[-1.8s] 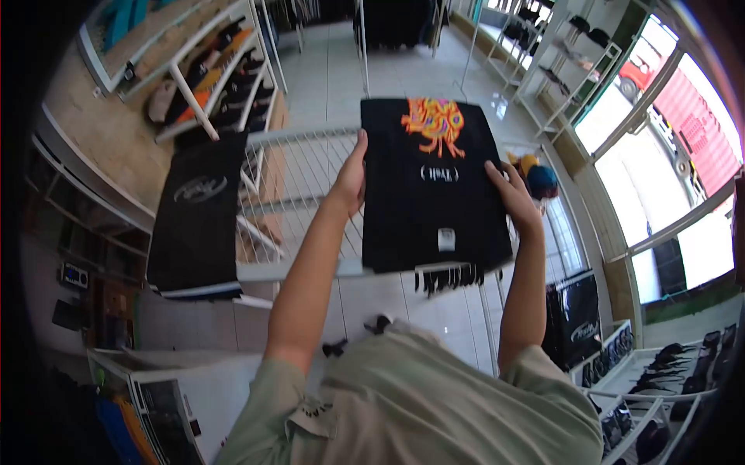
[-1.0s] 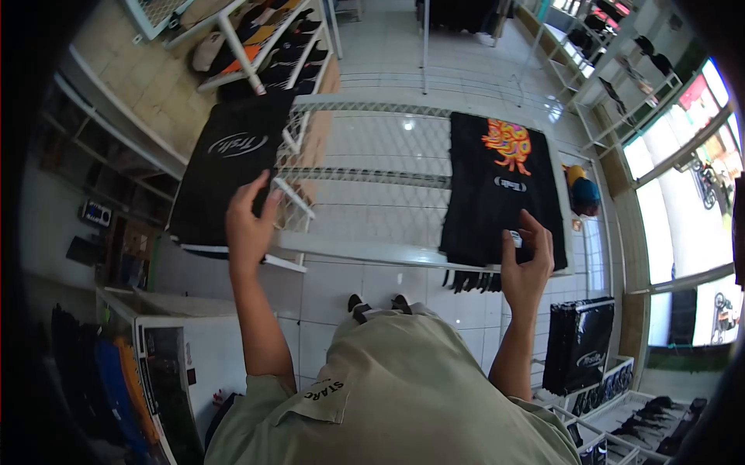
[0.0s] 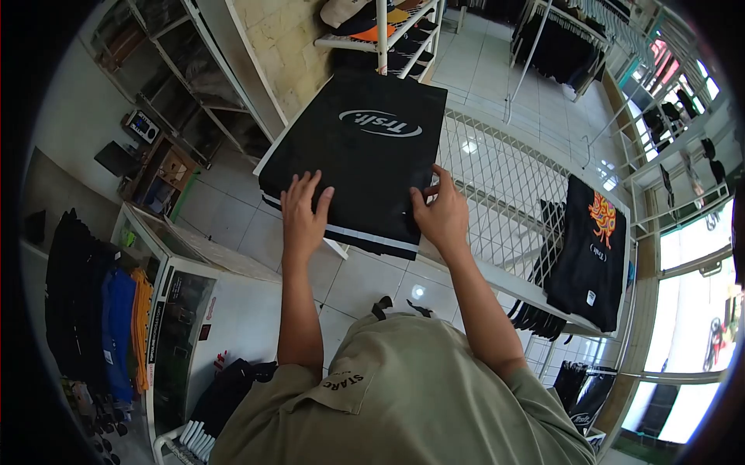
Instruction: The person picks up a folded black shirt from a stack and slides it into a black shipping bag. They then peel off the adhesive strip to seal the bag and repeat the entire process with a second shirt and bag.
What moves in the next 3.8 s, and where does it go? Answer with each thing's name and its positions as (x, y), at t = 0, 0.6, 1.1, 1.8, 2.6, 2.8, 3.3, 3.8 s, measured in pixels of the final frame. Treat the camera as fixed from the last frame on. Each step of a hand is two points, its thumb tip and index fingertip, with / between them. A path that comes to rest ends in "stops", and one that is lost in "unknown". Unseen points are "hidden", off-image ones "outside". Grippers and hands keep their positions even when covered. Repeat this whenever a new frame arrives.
black shipping bag with white logo: (361, 157) (358, 155) (357, 158) (369, 160) (383, 166) (445, 175) (516, 213) (523, 211)
left hand: (331, 190)/(318, 173) (314, 185)/(300, 168) (308, 182)/(297, 166) (325, 175)/(324, 164) (330, 179)/(325, 167) (386, 186)/(378, 156) (493, 260)/(492, 218) (469, 225)/(474, 202)
right hand: (410, 194)/(436, 167) (412, 191)/(430, 180) (421, 185)/(431, 185) (418, 180)/(440, 174) (450, 152)/(457, 156) (520, 165)/(528, 169) (606, 279)/(617, 287) (612, 306)/(617, 313)

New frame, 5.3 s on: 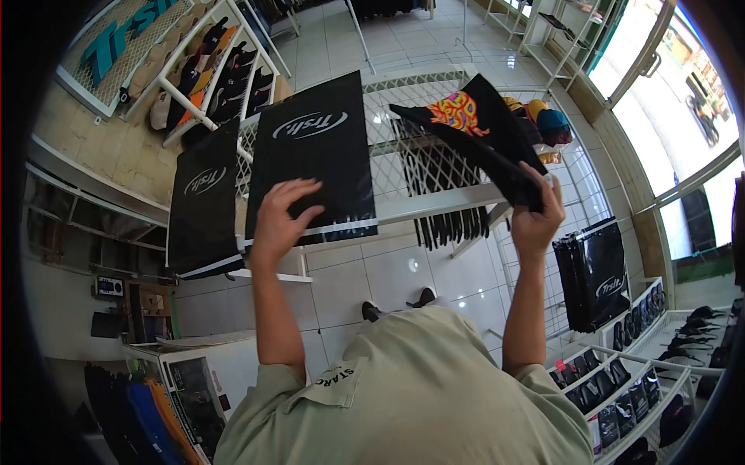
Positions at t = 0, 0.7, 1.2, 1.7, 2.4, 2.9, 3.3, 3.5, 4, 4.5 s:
folded black shirt with colorful print: (487, 137) (456, 140) (438, 184) (458, 169) (393, 197) (377, 195) (340, 181) (333, 171) (357, 202) (364, 193)
black shipping bag with white logo: (312, 157) (315, 167) (321, 146) (323, 148) (311, 150) (308, 157) (299, 157) (293, 154) (304, 156) (304, 157)
left hand: (321, 211)/(318, 185) (338, 191)/(335, 189) (356, 147)/(361, 152) (371, 155)/(366, 154) (332, 198)/(322, 179) (334, 242)/(313, 230) (332, 239)/(310, 227) (332, 236)/(310, 224) (329, 237)/(317, 232) (335, 243)/(330, 244)
right hand: (521, 196)/(524, 165) (572, 131)/(585, 119) (550, 197)/(548, 184) (535, 184)/(535, 177) (443, 226)/(443, 203) (416, 207)/(418, 188) (351, 185)/(346, 166) (332, 178)/(330, 152) (369, 252)/(362, 189) (376, 227)/(352, 208)

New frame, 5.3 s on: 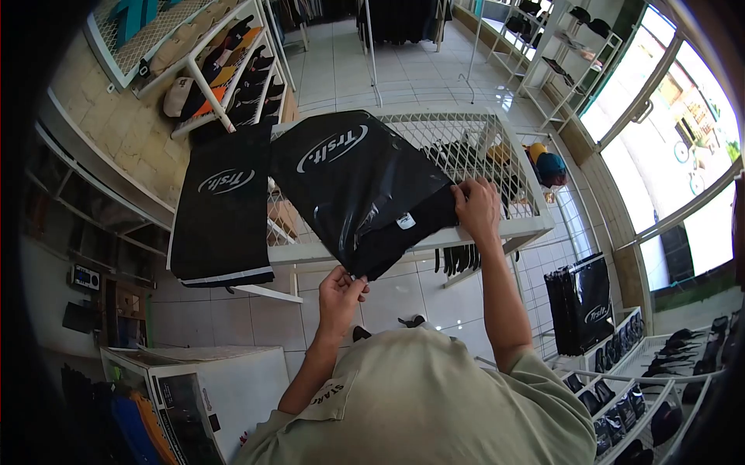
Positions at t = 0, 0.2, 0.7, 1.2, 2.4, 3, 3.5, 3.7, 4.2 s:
folded black shirt with colorful print: (405, 228) (403, 249) (390, 206) hidden hidden hidden hidden hidden hidden
black shipping bag with white logo: (355, 180) (381, 182) (381, 152) (381, 181) (448, 209) (428, 198) (430, 219) (422, 222) (405, 242)
left hand: (363, 277)/(361, 274) (336, 272)/(340, 274) (328, 195)/(336, 188) (317, 236)/(313, 240) (349, 175)/(337, 154) (390, 268)/(397, 272) (367, 254)/(373, 261) (358, 260)/(362, 266) (339, 261)/(340, 260)
right hand: (455, 188)/(463, 187) (472, 220)/(479, 229) (449, 174)/(451, 182) (462, 228)/(471, 236) (449, 266)/(474, 246) (526, 220)/(545, 218) (509, 258)/(505, 254) (494, 263)/(495, 262) (478, 275)/(474, 271)

